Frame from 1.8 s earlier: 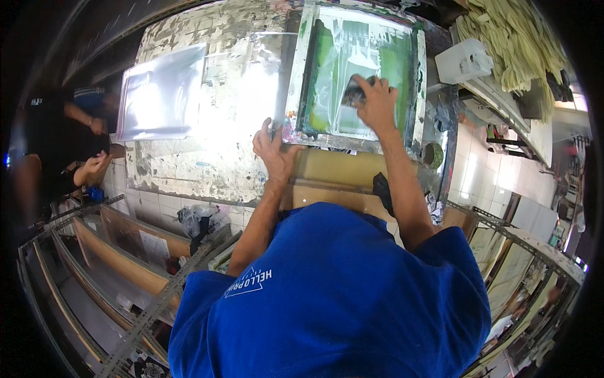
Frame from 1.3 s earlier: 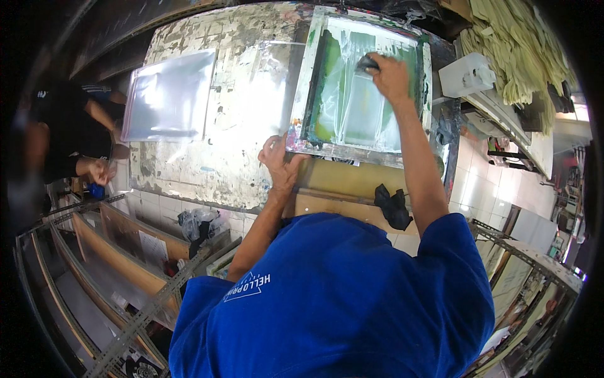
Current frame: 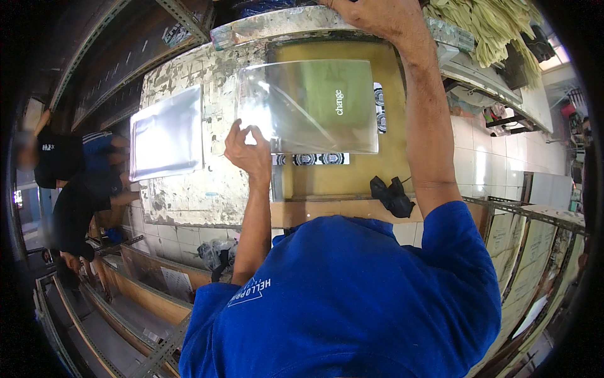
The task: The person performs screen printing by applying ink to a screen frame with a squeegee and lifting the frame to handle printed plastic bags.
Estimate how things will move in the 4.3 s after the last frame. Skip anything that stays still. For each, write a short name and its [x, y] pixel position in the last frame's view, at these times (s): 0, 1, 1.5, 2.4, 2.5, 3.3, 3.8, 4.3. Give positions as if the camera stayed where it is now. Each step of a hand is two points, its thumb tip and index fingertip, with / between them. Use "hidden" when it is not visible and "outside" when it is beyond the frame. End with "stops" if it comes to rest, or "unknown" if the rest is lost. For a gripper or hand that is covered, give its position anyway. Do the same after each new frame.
screen printing frame with green mesh: [326, 19] [309, 33] [261, 42] [263, 36] [263, 36] [257, 37] [246, 42] [246, 41]
clear plastic bag: [307, 106] [194, 179] [204, 183] stops
left hand: [251, 127]/[251, 128] [163, 197]/[164, 198] [242, 146]/[236, 140] [293, 142]/[290, 139] [296, 147]/[292, 141] [301, 150]/[296, 136] stops

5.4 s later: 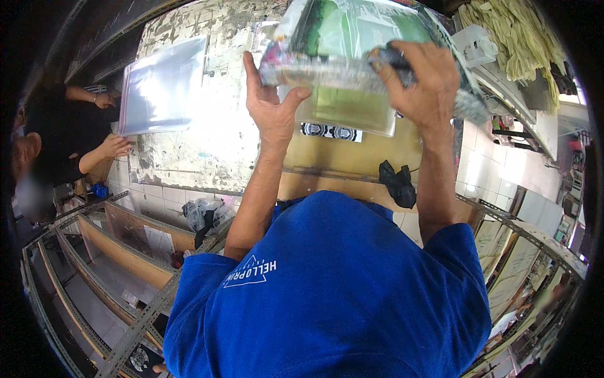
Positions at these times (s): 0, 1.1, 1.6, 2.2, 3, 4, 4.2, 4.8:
screen printing frame with green mesh: [366, 43] [362, 64] [377, 34] outside outside outside stops
small dark squeegee: [389, 59] [367, 38] [389, 63] hidden hidden hidden hidden hidden
clear plastic bag: [330, 104] [330, 104] [330, 104] [325, 76] [190, 124] [184, 145] stops
clear plastic bag: hidden hidden hidden hidden [343, 72] [328, 74] stops
left hand: [308, 84]/[258, 56] [311, 134]/[287, 113] [289, 90]/[258, 67] [265, 100]/[260, 100] [162, 152]/[162, 155] [288, 111]/[285, 104] [285, 114]/[283, 104] [294, 115]/[288, 101]
right hand: [383, 63]/[393, 45] [369, 44]/[367, 28] [378, 67]/[395, 50] outside outside outside stops

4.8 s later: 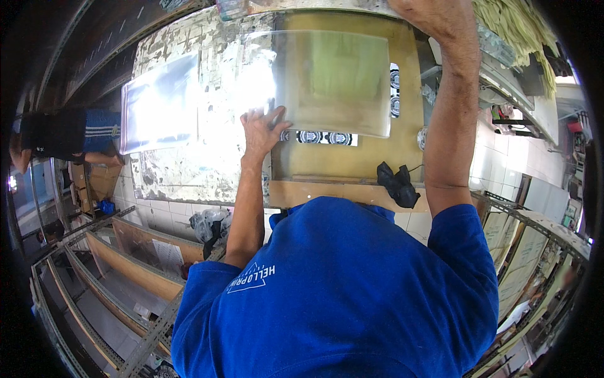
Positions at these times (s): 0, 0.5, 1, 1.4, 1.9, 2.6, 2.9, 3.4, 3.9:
screen printing frame with green mesh: [330, 5] [329, 6] [327, 6] [324, 8] [327, 9] [340, 31] [352, 65] stops
small dark squeegee: hidden hidden hidden hidden hidden [377, 26] [359, 92] [354, 75] [355, 46]
clear plastic bag: [315, 81] [315, 82] [315, 81] [316, 82] [317, 82] [258, 78] stops
left hand: [289, 124]/[282, 111] [295, 124]/[289, 108] [300, 122]/[291, 105] [316, 123]/[303, 99] [325, 128]/[314, 101] [312, 101]/[270, 69] [307, 131]/[278, 106] [314, 145]/[283, 122] [313, 144]/[282, 121]
right hand: outside outside outside outside outside [363, 36]/[379, 16] [361, 96]/[358, 77] [357, 87]/[350, 58] [358, 50]/[352, 37]

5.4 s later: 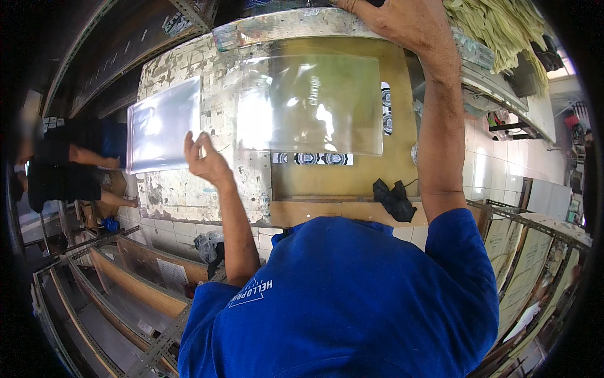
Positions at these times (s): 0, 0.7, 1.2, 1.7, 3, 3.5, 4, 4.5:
screen printing frame with green mesh: [330, 21] [325, 30] [318, 31] [322, 31] [318, 33] [314, 34] [316, 35] [316, 43]
small dark squeegee: [372, 3] hidden hidden hidden hidden hidden hidden [387, 20]
clear plastic bag: [274, 102] [189, 165] stops
left hand: [205, 135]/[206, 133] [158, 192]/[155, 200] [297, 151]/[295, 139] [295, 140]/[294, 135] [309, 141]/[299, 119] [310, 144]/[301, 119] [308, 146]/[301, 120] [284, 123]/[276, 105]
right hand: outside outside [345, 0]/outside outside outside outside [345, 1]/outside [345, 16]/[367, 8]

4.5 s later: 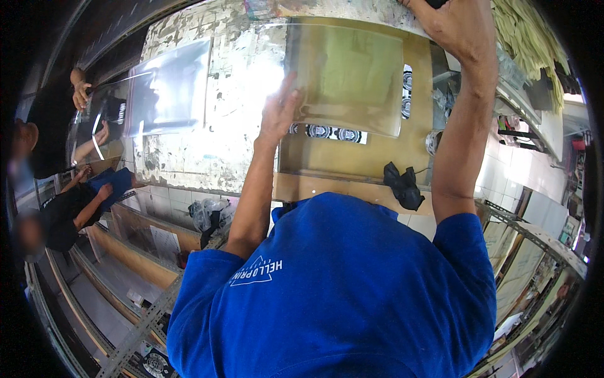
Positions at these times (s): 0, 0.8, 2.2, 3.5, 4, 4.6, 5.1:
screen printing frame with green mesh: [354, 9] [364, 62] [353, 22] [365, 29] [364, 70] [362, 63] [368, 58]
small dark squeegee: [434, 3] [382, 86] [443, 8] [407, 18] [365, 108] [372, 37] [372, 94]
clear plastic bag: [328, 76] [268, 70] [328, 83] [271, 64] stops
left hand: [298, 92]/[292, 72] [308, 124]/[290, 102] [307, 122]/[292, 93] [316, 96]/[282, 62] [318, 138]/[291, 111] [317, 139]/[292, 114] [309, 127]/[284, 105]
right hand: outside [376, 87]/[386, 70] outside [396, 17]/[412, 3] [364, 110]/[361, 88] [375, 43]/[371, 21] [370, 99]/[371, 85]

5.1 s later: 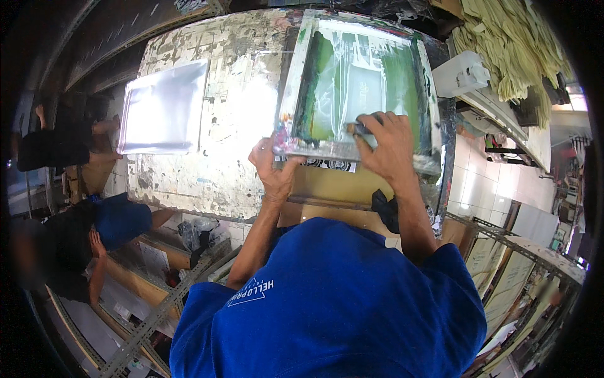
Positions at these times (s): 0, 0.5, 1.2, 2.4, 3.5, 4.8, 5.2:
screen printing frame with green mesh: [361, 90] [368, 41] [367, 38] [357, 96] [358, 69] [355, 98] [354, 97]
small dark squeegee: [363, 127] [408, 20] [417, 28] [365, 121] [425, 60] [351, 137] [364, 74]
clear plastic bag: [262, 94] [319, 106] [296, 98] [106, 125] hidden hidden hidden
clear plastic bag: hidden hidden [345, 114] [345, 114] [328, 117] [268, 97] [268, 97]
left hand: [301, 156]/[277, 134] [261, 144]/[250, 140] [213, 111]/[214, 108] [303, 155]/[288, 136] [328, 151]/[326, 148] [310, 166]/[285, 140] [310, 168]/[286, 140]
right hand: [361, 131]/[362, 118] [388, 22]/[411, 6] [390, 13]/[411, 8] [362, 125]/[365, 106] [394, 41]/[409, 19] [356, 146]/[347, 117] [368, 83]/[363, 58]

